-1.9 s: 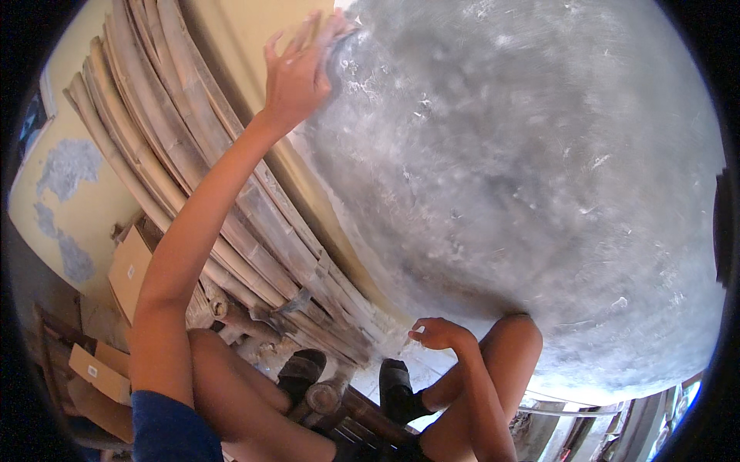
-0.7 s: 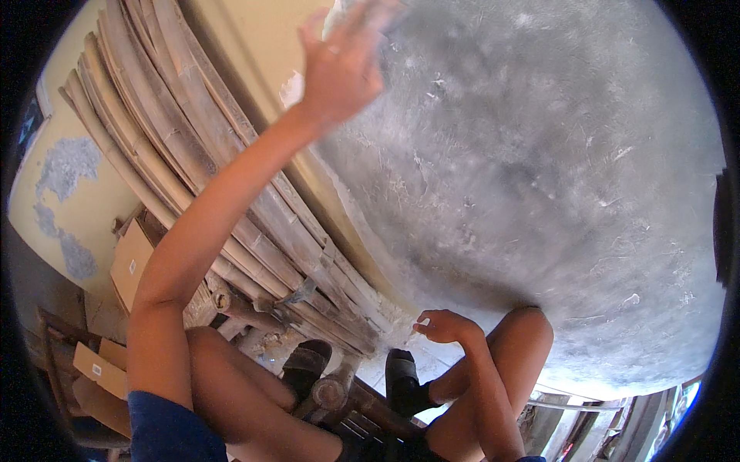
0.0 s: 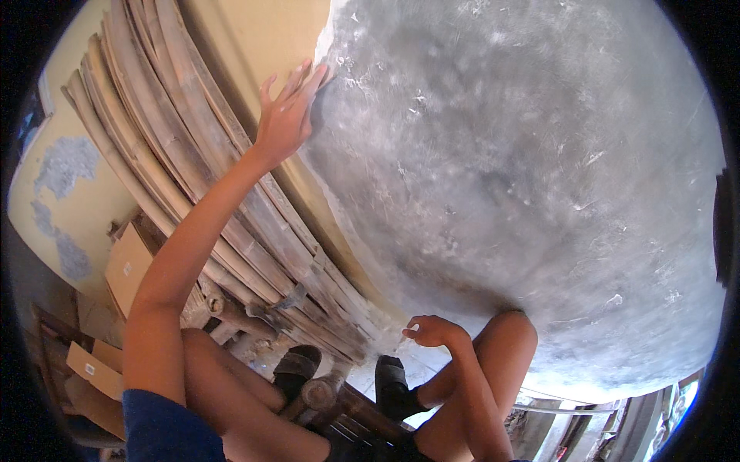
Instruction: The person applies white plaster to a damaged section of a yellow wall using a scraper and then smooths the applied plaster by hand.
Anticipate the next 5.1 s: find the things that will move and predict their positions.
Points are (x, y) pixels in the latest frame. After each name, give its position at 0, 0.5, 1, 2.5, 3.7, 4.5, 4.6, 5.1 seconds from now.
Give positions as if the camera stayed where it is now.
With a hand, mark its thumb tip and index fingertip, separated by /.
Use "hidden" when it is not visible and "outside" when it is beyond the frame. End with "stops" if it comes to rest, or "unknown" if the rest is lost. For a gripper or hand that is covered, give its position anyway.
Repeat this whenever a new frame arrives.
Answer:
small piece of sandpaper: (320, 79) (333, 52) (316, 89) hidden hidden (397, 3) (403, 4) (354, 3)
left hand: (304, 96)/(325, 64) (316, 64)/(334, 23) (312, 102)/(323, 71) (338, 100)/(317, 55) outside (382, 16)/(403, 3) (380, 15)/(398, 2) (344, 24)/(354, 12)

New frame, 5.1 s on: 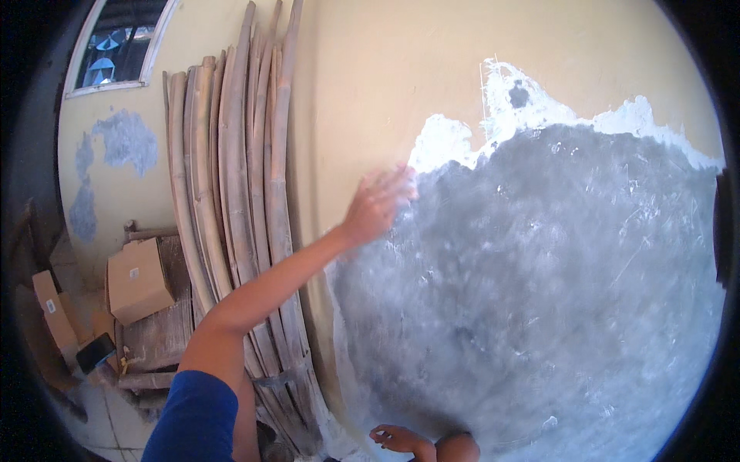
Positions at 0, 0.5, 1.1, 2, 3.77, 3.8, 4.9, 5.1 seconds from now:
small piece of sandpaper: (409, 187) (385, 174) (400, 183) (359, 168) (416, 148) (406, 148) (463, 185) (425, 162)
left hand: (398, 200)/(407, 194) (387, 187)/(394, 182) (399, 194)/(408, 188) (362, 172)/(366, 167) (417, 151)/(421, 150) (409, 150)/(414, 148) (452, 183)/(455, 182) (428, 165)/(432, 162)

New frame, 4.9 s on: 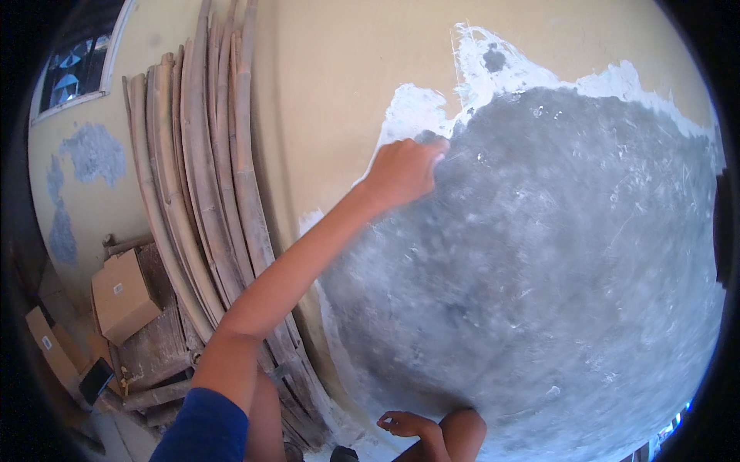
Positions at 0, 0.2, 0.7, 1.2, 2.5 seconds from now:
small piece of sandpaper: (439, 156) (397, 135) (388, 141) (391, 136) (395, 151)
left hand: (427, 155)/(430, 153) (400, 138)/(404, 135) (391, 143)/(395, 140) (395, 138)/(393, 139) (394, 154)/(392, 155)
right hand: (377, 425)/(380, 423) (376, 423)/(379, 421) (377, 423)/(381, 420) (379, 424)/(382, 421) (340, 427)/(344, 416)

